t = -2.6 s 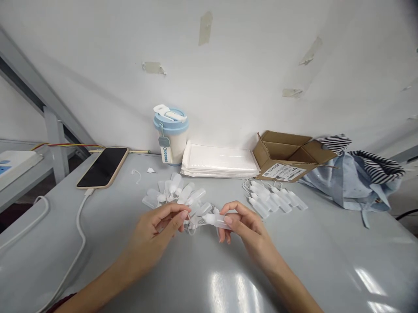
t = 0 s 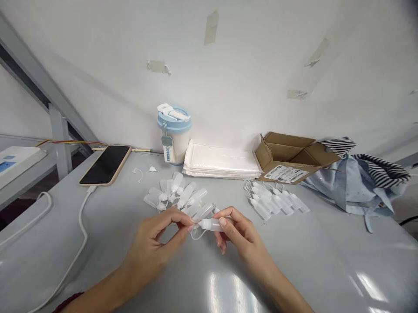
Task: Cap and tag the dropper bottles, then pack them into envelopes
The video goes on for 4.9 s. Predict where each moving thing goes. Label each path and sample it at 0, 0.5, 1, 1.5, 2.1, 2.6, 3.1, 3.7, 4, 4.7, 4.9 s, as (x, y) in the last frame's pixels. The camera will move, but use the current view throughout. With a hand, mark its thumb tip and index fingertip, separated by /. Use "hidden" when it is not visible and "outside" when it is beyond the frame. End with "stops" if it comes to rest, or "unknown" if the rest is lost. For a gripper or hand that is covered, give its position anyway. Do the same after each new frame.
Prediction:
small translucent dropper bottle: (213, 225) (209, 224) (209, 229) (215, 221) (230, 213) (227, 221) (231, 225) (226, 218) stops
small translucent dropper bottle: (261, 210) (261, 210) (261, 210) (261, 210) (261, 210) (261, 210) (261, 210) (264, 206) (263, 208) (227, 239) (221, 238)
left hand: (191, 226)/(192, 232) (191, 220)/(192, 234) (191, 226)/(192, 240) (190, 222)/(194, 220) (187, 214)/(187, 206) (188, 214)/(188, 207) (185, 213)/(185, 205) (187, 210)/(188, 206) (187, 210)/(186, 206) (186, 212)/(191, 204) (187, 214)/(193, 217)
right hand: (220, 215)/(214, 224) (219, 217)/(211, 222) (212, 225)/(208, 231) (214, 227)/(214, 226) (232, 214)/(233, 212) (231, 220)/(231, 222) (231, 220)/(229, 221) (259, 207)/(255, 206) (257, 212)/(257, 209) (221, 228)/(218, 235) (215, 229)/(211, 234)

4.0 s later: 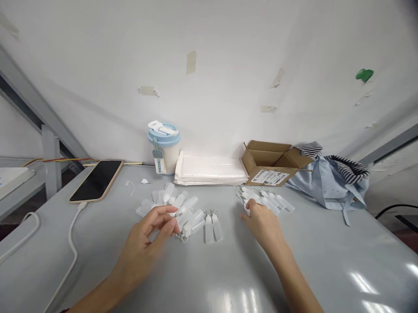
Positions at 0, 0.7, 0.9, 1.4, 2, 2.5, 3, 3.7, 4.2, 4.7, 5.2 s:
small translucent dropper bottle: (249, 210) (207, 234) (203, 235) (202, 233) (203, 233) (202, 235) (202, 237) (202, 240) (200, 235) (197, 238) (215, 214)
left hand: (176, 216)/(177, 213) (176, 218)/(182, 211) (177, 220)/(184, 223) (179, 226)/(182, 233) (185, 232)/(187, 246) (185, 233)/(188, 246) (185, 234)/(188, 248) (186, 240)/(186, 254) (186, 231)/(190, 238) (186, 235)/(186, 247) (175, 212)/(176, 215)
right hand: (246, 215)/(246, 212) (208, 230)/(206, 237) (203, 232)/(200, 237) (201, 231)/(198, 238) (203, 232)/(198, 238) (202, 235)/(194, 240) (201, 236)/(195, 242) (201, 239)/(197, 252) (201, 234)/(194, 236) (199, 239)/(190, 241) (216, 211)/(216, 211)

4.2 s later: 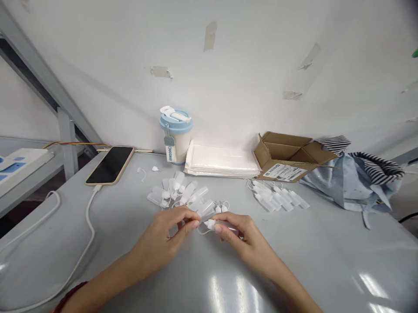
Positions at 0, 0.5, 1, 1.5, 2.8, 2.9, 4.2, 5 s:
small translucent dropper bottle: (217, 226) (214, 229) (233, 206) (206, 233) stops
small translucent dropper bottle: hidden hidden hidden hidden (237, 227) (231, 234) (216, 231) (215, 225)
left hand: (197, 220)/(201, 227) (197, 224)/(197, 236) (187, 201)/(187, 204) (186, 203)/(188, 206) (200, 217)/(204, 212) (200, 216)/(204, 210) (199, 221)/(199, 228) (198, 217)/(199, 220)
right hand: (214, 225)/(205, 226) (211, 229)/(202, 231) (229, 203)/(227, 203) (243, 201)/(239, 200) (233, 221)/(238, 233) (227, 229)/(233, 240) (220, 222)/(225, 243) (220, 215)/(225, 238)

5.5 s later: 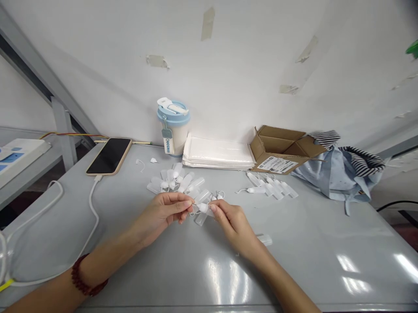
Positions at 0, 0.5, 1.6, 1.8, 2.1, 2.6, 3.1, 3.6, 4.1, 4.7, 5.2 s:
right hand: (213, 206)/(210, 218) (210, 210)/(204, 217) (211, 208)/(206, 210) (211, 210)/(205, 205) (210, 207)/(205, 216) (212, 201)/(217, 222) (203, 213)/(202, 216) (202, 214)/(211, 226) (202, 215)/(212, 227) (204, 214)/(212, 226) (204, 213)/(209, 224)

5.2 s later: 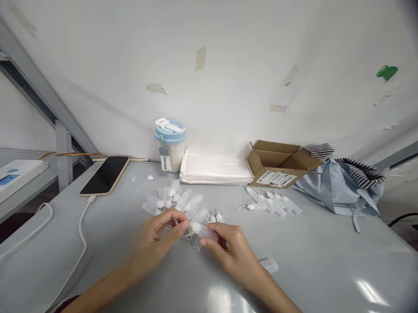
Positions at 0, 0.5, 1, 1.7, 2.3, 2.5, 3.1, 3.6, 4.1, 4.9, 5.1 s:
small translucent dropper bottle: (204, 232) (204, 231) (204, 230) (216, 212) (211, 222) (211, 222) (211, 222) hidden hidden hidden hidden
small translucent dropper bottle: (257, 206) (257, 206) (257, 206) (257, 206) (259, 209) (257, 203) (244, 212) (214, 226) (210, 228) stops
left hand: (188, 220)/(186, 229) (187, 220)/(186, 229) (187, 221)/(187, 228) (181, 216)/(181, 214) (179, 218)/(182, 214) (178, 213)/(178, 209) (182, 217)/(185, 213) (187, 224)/(193, 222) (185, 219)/(187, 225) (182, 218)/(187, 219) (185, 222)/(190, 221)
right hand: (201, 236)/(207, 249) (201, 236)/(207, 248) (201, 236)/(207, 248) (217, 214)/(231, 236) (261, 204)/(254, 201) (259, 208)/(250, 203) (239, 210)/(234, 207) (215, 223)/(203, 228) (213, 228)/(201, 224) stops

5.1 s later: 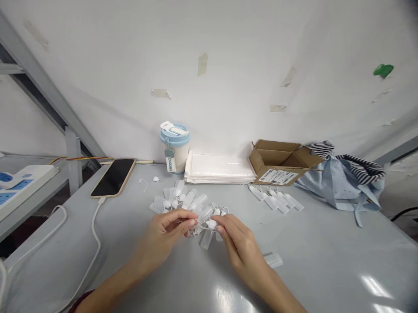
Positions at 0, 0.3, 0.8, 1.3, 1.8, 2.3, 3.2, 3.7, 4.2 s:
left hand: (193, 219)/(197, 219) (196, 222)/(199, 227) (196, 222)/(197, 231) (195, 222)/(197, 231) (196, 224)/(197, 232) (197, 226)/(198, 236) (198, 224)/(199, 231) (199, 226)/(199, 236) (198, 227)/(200, 237)
right hand: (221, 227)/(208, 222) (220, 228)/(207, 223) (219, 230)/(207, 225) (218, 231)/(206, 225) (218, 232)/(206, 226) (218, 234)/(206, 229) (218, 232)/(207, 227) (217, 234)/(205, 228) (216, 235)/(202, 230)

